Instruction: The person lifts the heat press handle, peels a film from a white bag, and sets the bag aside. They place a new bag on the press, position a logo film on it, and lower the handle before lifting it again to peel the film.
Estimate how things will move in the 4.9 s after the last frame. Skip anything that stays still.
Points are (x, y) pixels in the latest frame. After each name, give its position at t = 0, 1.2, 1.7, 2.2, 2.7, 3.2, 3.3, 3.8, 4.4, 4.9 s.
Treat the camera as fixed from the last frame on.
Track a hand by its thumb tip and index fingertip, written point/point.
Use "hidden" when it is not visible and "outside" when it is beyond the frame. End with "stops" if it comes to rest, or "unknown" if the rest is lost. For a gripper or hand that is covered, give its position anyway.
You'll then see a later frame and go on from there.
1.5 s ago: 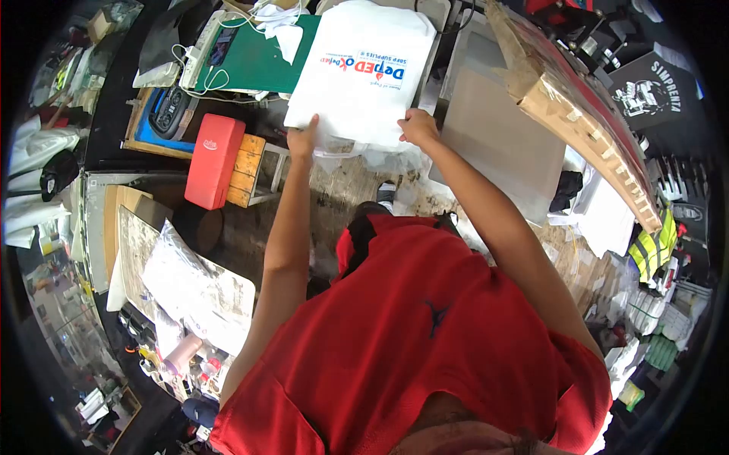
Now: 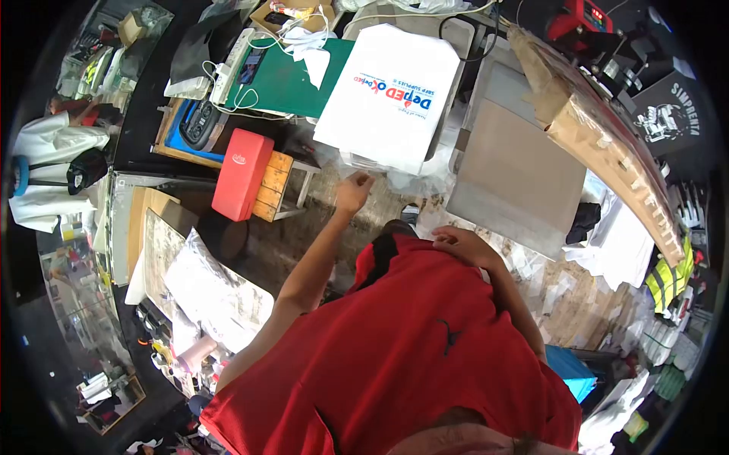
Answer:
left hand: (370, 175)/(362, 175) (289, 151)/(291, 159) (257, 64)/(235, 64) (260, 62)/(238, 58) stops
right hand: (437, 243)/(435, 233) (501, 276)/(498, 274) (456, 252)/(455, 253) (440, 252)/(441, 252) (439, 247)/(440, 251) (433, 241)/(435, 246) stops

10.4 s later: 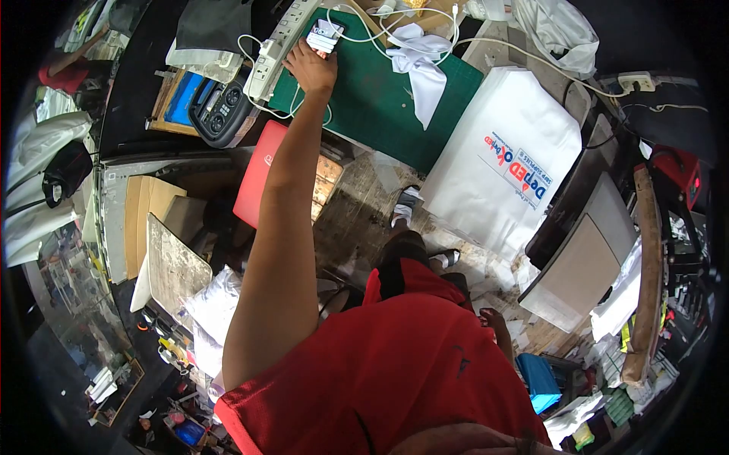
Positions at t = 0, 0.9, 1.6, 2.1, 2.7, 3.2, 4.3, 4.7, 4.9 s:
plain white tote bag: hidden hidden hidden hidden (623, 327) (622, 328) (625, 347) (588, 384) (586, 374)
right hand: (480, 308)/(480, 306) (481, 307)/(480, 307) (485, 314)/(483, 312) (560, 347)/(558, 347) (602, 321)/(605, 321) (601, 322)/(601, 322) (622, 372)/(623, 370) (580, 383)/(583, 381) (572, 376)/(572, 374)

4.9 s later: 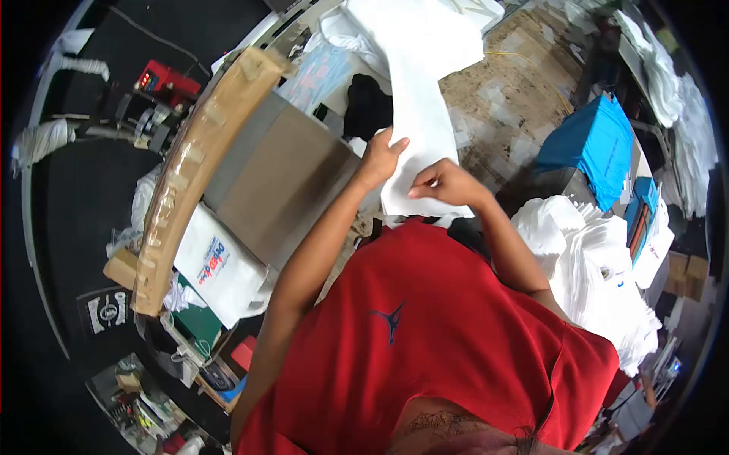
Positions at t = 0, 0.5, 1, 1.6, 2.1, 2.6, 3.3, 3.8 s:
plain white tote bag: (424, 142) (297, 190) (271, 221) (277, 207) (284, 196) (279, 196) (284, 193) (286, 198)
left hand: (404, 138)/(405, 130) (275, 223)/(276, 217) (236, 265)/(248, 233) (284, 262)/(313, 245) (276, 269)/(280, 269) (303, 207)/(285, 198) (323, 182)/(286, 157) (322, 183)/(280, 146)
right hand: (413, 186)/(412, 183) (362, 180)/(362, 172) (326, 186)/(333, 182) (312, 168)/(325, 162) (314, 169)/(329, 158) (314, 166)/(327, 157) (316, 160)/(328, 154) (311, 164)/(321, 160)

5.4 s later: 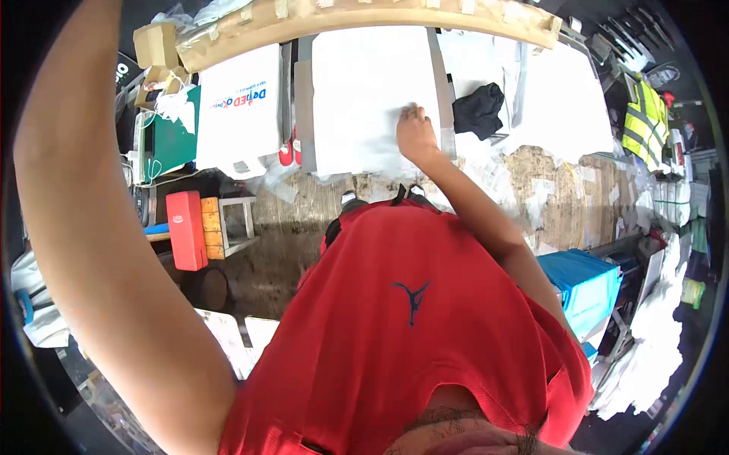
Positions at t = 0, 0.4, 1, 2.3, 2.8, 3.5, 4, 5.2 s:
red heat press lid with handle: hidden (378, 54) (402, 63) (390, 66) (390, 66) (390, 66) (440, 79) (398, 76)
translucent logo transfer film: hidden hidden hidden (337, 121) (337, 101) (384, 54) (571, 105) (510, 189)

